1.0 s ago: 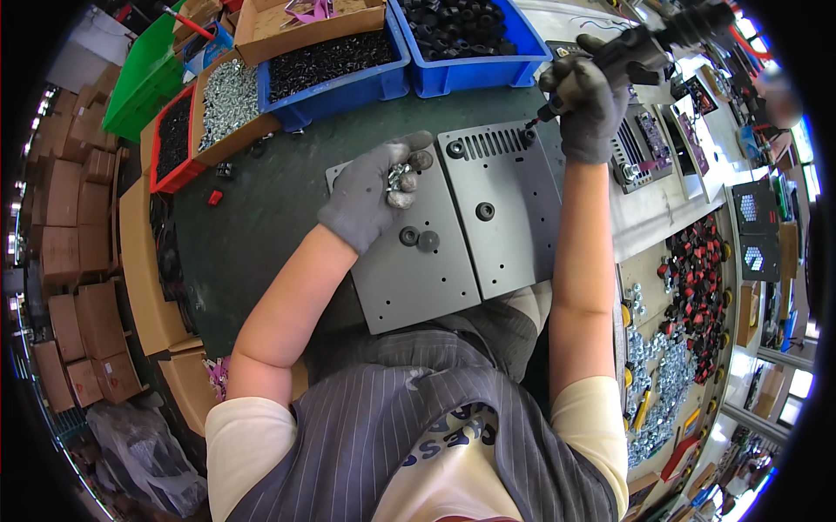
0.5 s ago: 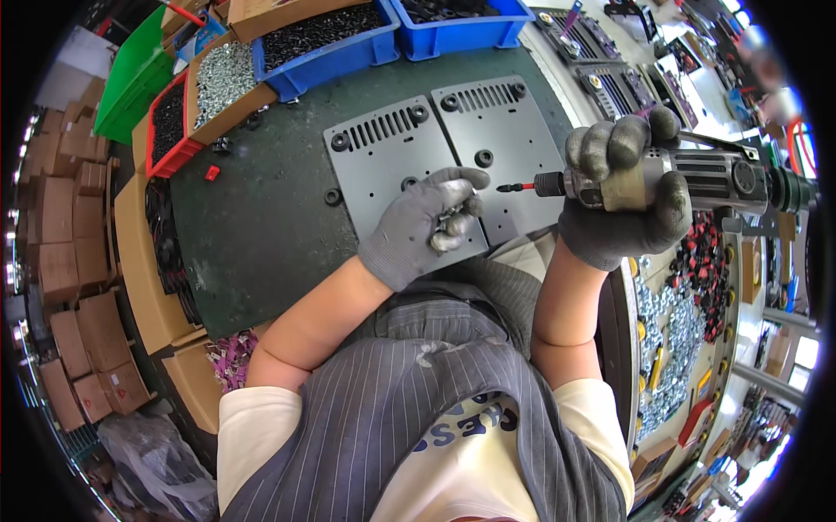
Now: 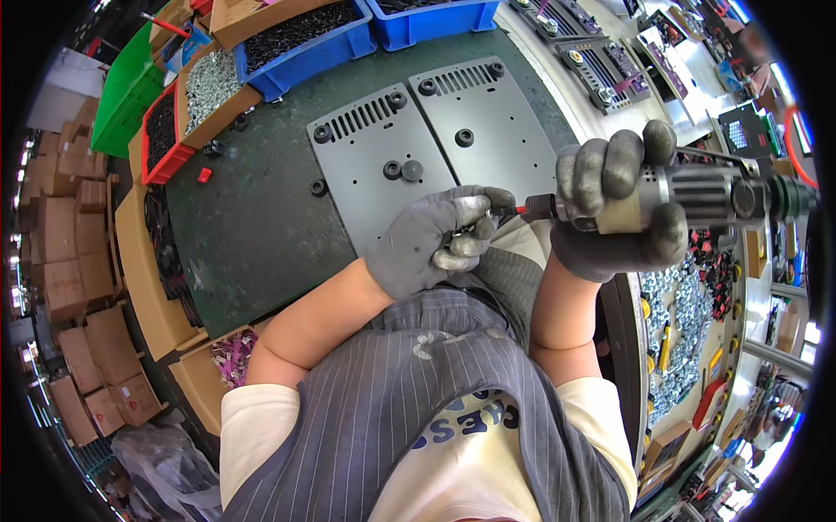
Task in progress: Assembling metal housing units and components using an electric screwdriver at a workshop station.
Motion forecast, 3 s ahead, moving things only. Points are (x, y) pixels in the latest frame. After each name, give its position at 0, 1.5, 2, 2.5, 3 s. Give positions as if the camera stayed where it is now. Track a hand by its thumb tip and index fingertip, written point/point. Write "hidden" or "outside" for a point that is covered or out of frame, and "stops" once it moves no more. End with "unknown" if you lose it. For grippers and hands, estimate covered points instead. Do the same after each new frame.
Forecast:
electric screwdriver: (673, 198) (644, 93) (627, 103) (637, 187) (633, 219)
handful of silver screws: (460, 232) (465, 170) (437, 201) (455, 229) (466, 234)
left hand: (475, 195)/(508, 198) (482, 140)/(500, 141) (453, 166)/(471, 153) (458, 192)/(489, 215) (468, 190)/(486, 217)
right hand: (679, 219)/(667, 123) (602, 120)/(596, 86) (560, 123)/(577, 83) (621, 200)/(619, 107) (611, 245)/(632, 138)

